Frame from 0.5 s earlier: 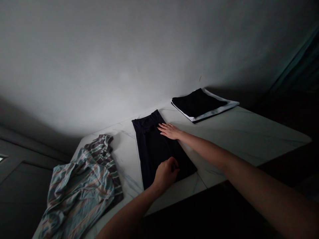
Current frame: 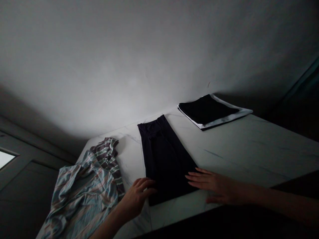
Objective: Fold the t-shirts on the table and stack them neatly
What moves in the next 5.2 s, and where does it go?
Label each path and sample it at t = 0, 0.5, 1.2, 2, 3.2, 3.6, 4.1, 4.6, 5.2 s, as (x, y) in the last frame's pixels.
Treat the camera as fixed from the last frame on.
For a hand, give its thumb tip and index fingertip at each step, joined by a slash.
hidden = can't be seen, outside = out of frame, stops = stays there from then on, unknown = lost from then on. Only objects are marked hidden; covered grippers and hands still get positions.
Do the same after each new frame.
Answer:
navy t-shirt: (163, 156) (164, 155) (167, 171) (168, 168) (167, 159) (165, 158) (163, 151) (163, 149) (165, 158)
left hand: (146, 193)/(158, 191) (156, 196)/(164, 190) outside/(173, 226) (138, 137)/(139, 135) (140, 126)/(139, 124) (152, 128)/(152, 124) (161, 116)/(160, 117) (162, 115)/(162, 115) (153, 137)/(153, 132)
right hand: (205, 201)/(187, 183) (200, 183)/(189, 183) (216, 207)/(203, 204) (142, 138)/(144, 136) (161, 119)/(163, 118) (161, 124)/(160, 122) (159, 125)/(161, 119) (158, 125)/(161, 119) (164, 147)/(163, 137)

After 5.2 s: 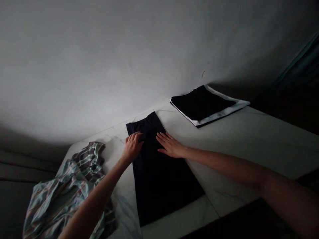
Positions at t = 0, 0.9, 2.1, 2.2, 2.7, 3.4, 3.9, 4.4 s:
navy t-shirt: (158, 163) (153, 164) (151, 163) (152, 162) (153, 160) (153, 164) (142, 143) (146, 132)
left hand: (143, 140)/(143, 134) (144, 209)/(153, 205) (162, 218)/(166, 208) (172, 205)/(178, 196) (175, 213)/(183, 204) (143, 222)/(154, 211) (121, 136)/(126, 136) (128, 124)/(127, 123)
right hand: (157, 150)/(155, 138) (190, 210)/(177, 194) (190, 192)/(179, 191) (192, 192)/(180, 190) (199, 194)/(178, 193) (195, 198)/(177, 201) (154, 123)/(154, 122) (152, 114)/(154, 112)

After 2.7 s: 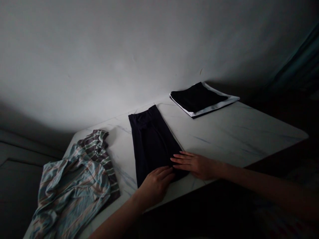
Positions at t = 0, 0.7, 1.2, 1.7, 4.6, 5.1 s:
navy t-shirt: (153, 141) (154, 146) (148, 128) (148, 124) (198, 98) (198, 98)
light blue and peach striped t-shirt: (72, 189) (72, 189) (72, 189) (72, 189) (72, 189) (73, 199)
left hand: (170, 182)/(177, 176) (143, 190)/(152, 182) (126, 121)/(129, 122) (130, 114)/(129, 114) (153, 119)/(149, 115) (59, 178)/(58, 175)
right hand: (191, 170)/(173, 168) (187, 172)/(172, 173) (155, 111)/(155, 112) (152, 106)/(154, 105) unknown

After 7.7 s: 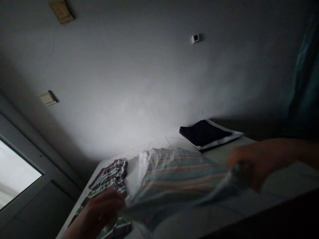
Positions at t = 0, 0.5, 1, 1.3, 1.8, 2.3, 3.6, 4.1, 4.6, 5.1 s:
light blue and peach striped t-shirt: hidden (161, 180) (165, 173) (162, 170) (164, 172) (162, 170) (168, 178) (172, 184) (167, 178) (161, 173)

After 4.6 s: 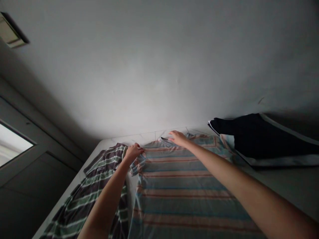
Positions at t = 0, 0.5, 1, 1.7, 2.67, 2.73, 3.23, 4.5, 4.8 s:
light blue and peach striped t-shirt: (184, 186) (176, 178) (189, 183) (180, 177) (183, 182) (184, 180) (180, 179) (185, 187) (187, 186)
brown and green striped t-shirt: (90, 196) (90, 196) (90, 196) (90, 196) (90, 196) (90, 196) (90, 196) hidden (82, 216)
left hand: (142, 149)/(139, 147) (139, 143)/(137, 142) (157, 143)/(152, 138) (167, 137)/(165, 136) (162, 144)/(157, 137) (162, 144)/(157, 137) (215, 151)/(211, 140) unknown
right hand: (170, 139)/(168, 135) (160, 135)/(160, 133) (192, 136)/(195, 131) (173, 143)/(177, 134) (179, 138)/(178, 132) (188, 136)/(187, 132) (228, 129)/(224, 129) (136, 168)/(138, 156) (136, 171)/(140, 157)

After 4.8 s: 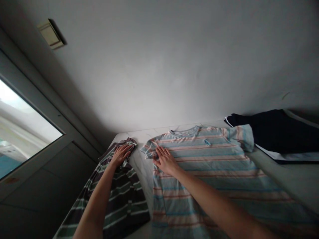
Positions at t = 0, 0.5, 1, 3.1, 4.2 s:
left hand: (129, 151)/(132, 145) (147, 145)/(145, 145) (145, 145)/(144, 143) (157, 203)/(152, 192) (182, 179)/(187, 178)
right hand: (153, 160)/(156, 148) (153, 161)/(156, 148) (152, 163)/(150, 153) (144, 136)/(145, 135) unknown

